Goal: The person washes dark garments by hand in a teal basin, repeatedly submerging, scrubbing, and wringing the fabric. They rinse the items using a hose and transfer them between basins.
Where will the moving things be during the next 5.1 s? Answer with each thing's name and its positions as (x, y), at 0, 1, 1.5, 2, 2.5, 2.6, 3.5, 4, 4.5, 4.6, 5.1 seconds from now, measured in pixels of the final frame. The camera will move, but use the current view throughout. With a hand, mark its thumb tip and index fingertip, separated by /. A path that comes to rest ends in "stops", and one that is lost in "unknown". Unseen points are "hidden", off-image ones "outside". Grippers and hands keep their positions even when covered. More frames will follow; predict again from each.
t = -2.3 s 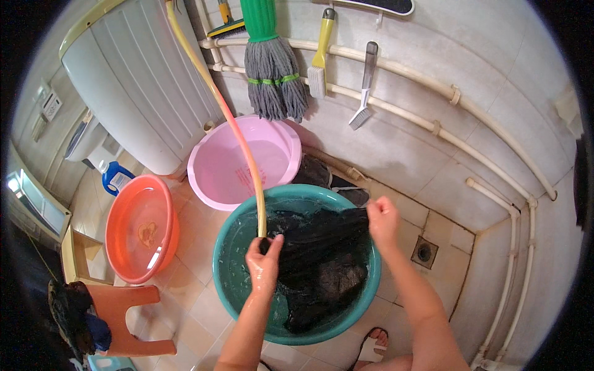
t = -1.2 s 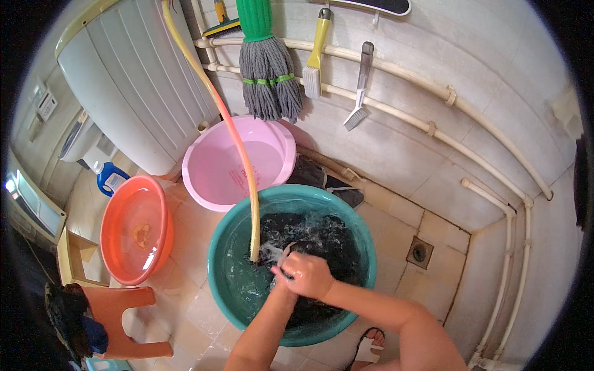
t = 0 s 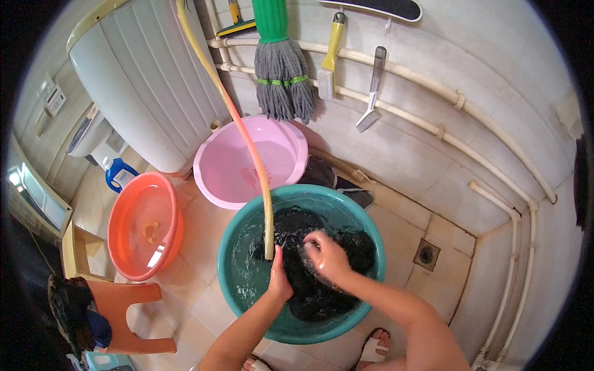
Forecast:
black garment: (316, 274) (316, 267) (310, 264) (310, 270) (302, 268) (300, 268) (326, 279) (348, 283) stops
left hand: (278, 246)/(299, 246) (304, 286)/(304, 260) (284, 288)/(273, 282) (282, 295)/(285, 288) (267, 288)/(267, 272) (281, 295)/(277, 277) (337, 258)/(335, 235) (349, 240)/(343, 240) (342, 214)/(348, 215) (359, 214)/(365, 216) (339, 218)/(341, 216)
right hand: (308, 249)/(309, 244) (325, 267)/(323, 250) (337, 247)/(340, 236) (341, 265)/(338, 263) (346, 257)/(341, 244) (328, 283)/(326, 266) (436, 183)/(407, 173) (406, 197)/(383, 193) (401, 206)/(379, 202) (401, 206)/(378, 201) (402, 209)/(381, 208)

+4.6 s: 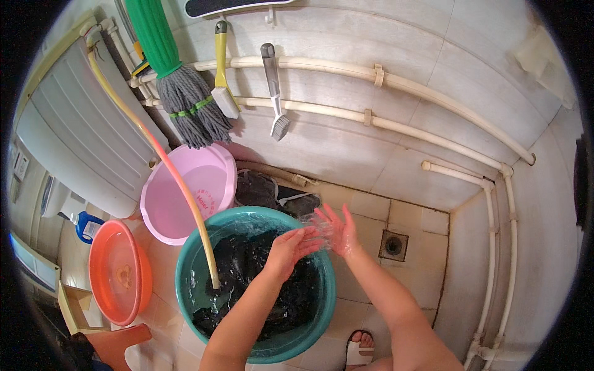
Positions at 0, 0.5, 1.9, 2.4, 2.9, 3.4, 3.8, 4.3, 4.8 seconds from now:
black garment: (283, 311) (283, 311) (283, 311) (252, 321) (241, 321) (188, 329) (198, 325) (220, 313) (210, 316)
left hand: (295, 227)/(305, 226) (279, 233)/(284, 229) (269, 252)/(270, 249) (253, 320)/(247, 312) (235, 322)/(237, 319) (220, 325)/(216, 317) (218, 338)/(207, 337) (250, 354)/(237, 353) (233, 340)/(224, 349)
right hand: (346, 205)/(323, 204) (348, 207)/(329, 210) (321, 236)/(313, 207) (289, 297)/(287, 283) (285, 289)/(284, 289) (276, 232)/(269, 237) (299, 235)/(294, 237) (265, 319)/(269, 310) (287, 272)/(297, 267)

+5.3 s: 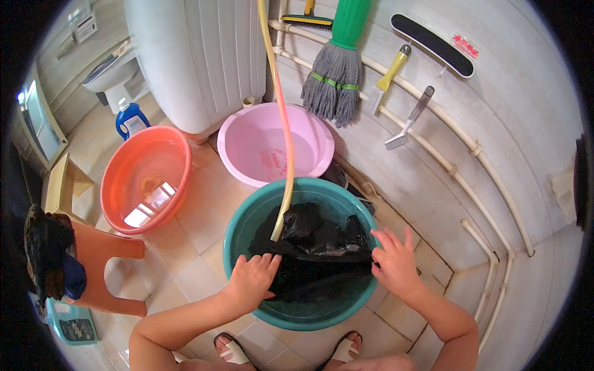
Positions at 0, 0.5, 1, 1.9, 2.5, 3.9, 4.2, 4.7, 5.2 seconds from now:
black garment: (320, 267) (313, 270) (320, 265) (516, 204) (311, 251) (313, 260) (313, 254) (318, 258) (316, 258)
left hand: (273, 291)/(278, 260) (287, 295)/(299, 264) (285, 291)/(284, 282) unknown
right hand: (373, 267)/(378, 263) (336, 273)/(326, 255) (358, 258)/(354, 260) (560, 146)/(488, 5) (323, 266)/(320, 239) (321, 251)/(329, 242) (322, 246)/(325, 234) (325, 226)/(329, 234) (317, 245)/(323, 242)

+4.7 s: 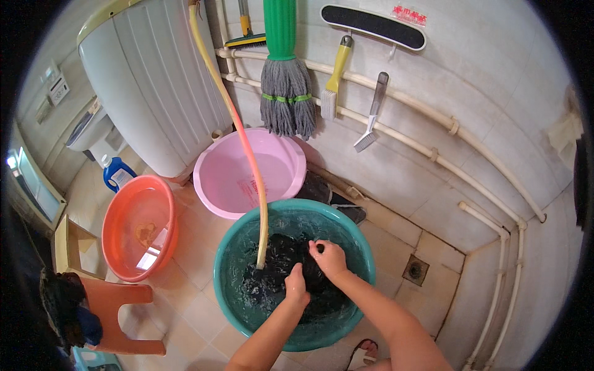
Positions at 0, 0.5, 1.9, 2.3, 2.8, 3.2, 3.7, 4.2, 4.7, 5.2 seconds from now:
black garment: (308, 276) (306, 277) (309, 279) (303, 281) (309, 282) (307, 282) (346, 253) (317, 268) (294, 290) (290, 299)
left hand: (299, 261)/(306, 262) (296, 254)/(313, 257) (286, 253)/(308, 254) (295, 266)/(300, 260) (297, 290)/(290, 265) (298, 288)/(293, 274) (300, 276)/(295, 265) (271, 292)/(264, 271) (284, 321)/(275, 286) (274, 310)/(280, 287)
right hand: (308, 245)/(316, 251) (304, 265)/(311, 260) (288, 304)/(288, 287) (300, 269)/(307, 260) (326, 274)/(316, 251) (323, 269)/(318, 251) (426, 146)/(390, 157) (376, 198)/(379, 163) (312, 301)/(297, 268) (310, 314)/(296, 272)

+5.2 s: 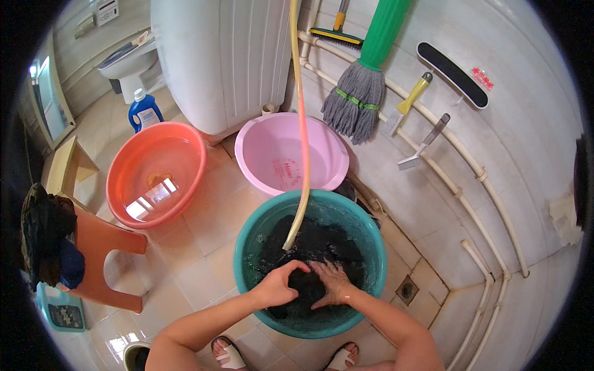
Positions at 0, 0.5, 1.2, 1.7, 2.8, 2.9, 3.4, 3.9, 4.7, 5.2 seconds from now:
black garment: (306, 286) (322, 266) (309, 276) (315, 279) (311, 283) (309, 286) (306, 279) (292, 277) (290, 241) (291, 242)
yellow and pink rubber hose: (302, 111) (302, 111) (302, 111) (302, 111) (302, 111) (302, 111) (302, 105) (320, 107) (340, 104) (342, 102)
left hand: (295, 292)/(307, 271) (286, 276)/(295, 249) (295, 296)/(294, 264) (285, 297)/(283, 269) (307, 291)/(300, 280) (303, 290)/(295, 283) (297, 294)/(299, 283) (272, 267)/(275, 253) (269, 223)/(273, 202) (281, 198)/(280, 202)
right hand: (315, 305)/(313, 262) (354, 274)/(355, 250) (329, 282)/(320, 253) (350, 271)/(338, 246) (316, 276)/(303, 268) (310, 275)/(303, 270) (296, 224)/(303, 225) (302, 210)/(302, 209) (335, 194)/(333, 194) (337, 189)/(333, 186)

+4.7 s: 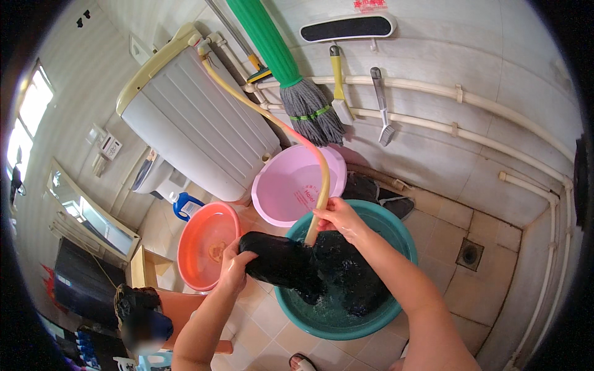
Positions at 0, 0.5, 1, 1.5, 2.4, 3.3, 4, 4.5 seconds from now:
black garment: (283, 262) (298, 261) (271, 246) (272, 246) (297, 273) (281, 274) (289, 267) (281, 278)
yellow and pink rubber hose: (290, 132) (289, 130) (290, 128) (291, 130) (289, 130) (288, 133) (285, 137) (281, 145)
left hand: (257, 255)/(259, 239) (271, 233)/(278, 234) (239, 220)/(247, 218) (246, 242)/(252, 218) (272, 249)/(264, 246) (279, 253)/(278, 237) (269, 246)/(267, 243) (275, 259)/(271, 252)
right hand: (312, 210)/(316, 209) (301, 208)/(306, 205) (309, 210)/(315, 205) (312, 201)/(317, 199) (301, 193)/(301, 199) (305, 196)/(305, 201) (318, 208)/(317, 212) (326, 221)/(326, 221)

